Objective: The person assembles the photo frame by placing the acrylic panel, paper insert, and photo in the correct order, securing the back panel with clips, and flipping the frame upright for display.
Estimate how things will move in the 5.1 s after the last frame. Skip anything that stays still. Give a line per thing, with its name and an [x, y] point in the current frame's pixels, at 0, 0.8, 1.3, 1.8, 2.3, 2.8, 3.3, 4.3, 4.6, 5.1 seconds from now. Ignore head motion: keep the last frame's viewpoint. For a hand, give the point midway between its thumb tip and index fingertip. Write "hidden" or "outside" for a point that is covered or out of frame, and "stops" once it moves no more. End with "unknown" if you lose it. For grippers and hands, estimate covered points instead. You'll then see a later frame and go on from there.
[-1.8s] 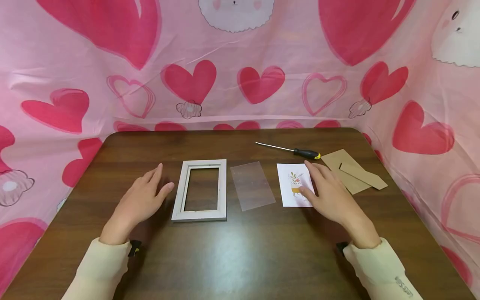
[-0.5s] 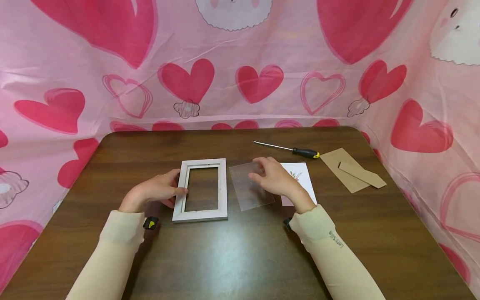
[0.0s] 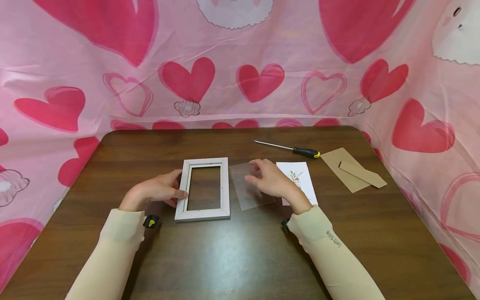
white picture frame: [204, 188] [210, 187] [214, 186] stops
clear acrylic panel: [253, 184] [254, 184] [255, 185] [258, 185] [258, 185] [258, 184] [258, 184] [259, 180] [261, 177] [258, 170]
left hand: [185, 185] [189, 184] [193, 183] stops
right hand: [247, 171] [256, 171] [259, 171] [263, 171] [264, 174] [261, 171] [261, 173] [264, 165] [266, 161] [264, 151]

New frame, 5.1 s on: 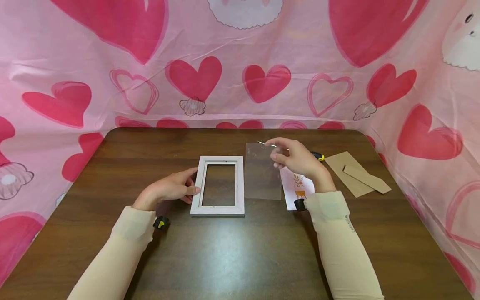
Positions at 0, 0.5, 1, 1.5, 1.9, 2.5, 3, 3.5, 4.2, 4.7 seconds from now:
clear acrylic panel: [263, 171] [254, 167] [235, 169] [222, 174] [220, 178] [219, 180] [220, 183] stops
right hand: [269, 152] [261, 147] [241, 149] [229, 153] [225, 156] [224, 161] [224, 161] [225, 163] [225, 166] [224, 168]

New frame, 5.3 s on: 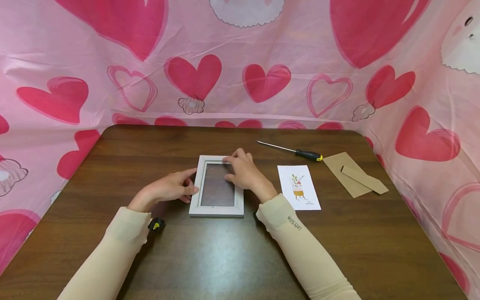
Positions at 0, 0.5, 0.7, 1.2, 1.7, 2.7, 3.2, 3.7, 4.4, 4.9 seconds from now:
white photo card with flower print: [299, 187] [299, 187] [299, 187] [299, 187] [298, 187] [294, 184] [293, 179] [295, 174] [287, 167] [280, 161]
right hand: [222, 169] [223, 168] [231, 161] [288, 164] [288, 181] [285, 185] [286, 179] [292, 171] unknown

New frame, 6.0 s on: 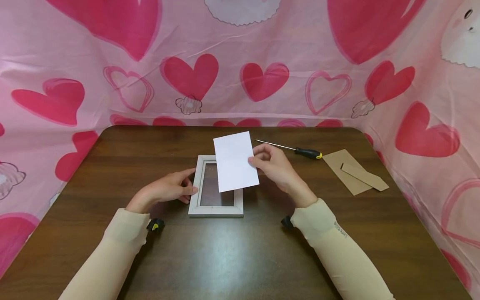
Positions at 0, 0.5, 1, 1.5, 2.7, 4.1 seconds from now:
white photo card with flower print: [236, 162] [223, 170] [219, 176] [218, 181] stops
right hand: [249, 157] [235, 159] [231, 163] [229, 169] [227, 177] [229, 181]

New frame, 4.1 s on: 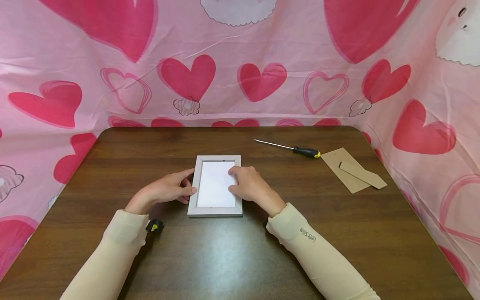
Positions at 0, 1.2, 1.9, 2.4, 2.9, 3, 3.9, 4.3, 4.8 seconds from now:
right hand: [228, 181] [309, 141] [357, 156] [358, 167] [360, 170] [360, 170] [363, 172] [365, 168] [366, 158]

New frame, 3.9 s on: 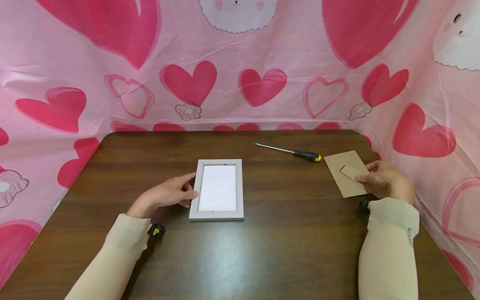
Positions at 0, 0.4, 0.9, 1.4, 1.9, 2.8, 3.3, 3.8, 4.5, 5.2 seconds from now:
brown cardboard back panel with stand: [349, 173] [348, 173] [348, 166] [323, 148] [294, 143] [249, 154] [233, 165] [225, 174] [217, 181] [217, 183]
right hand: [364, 175] [366, 171] [366, 161] [342, 146] [311, 140] [265, 149] [246, 162] [237, 170] [229, 177] [230, 179]

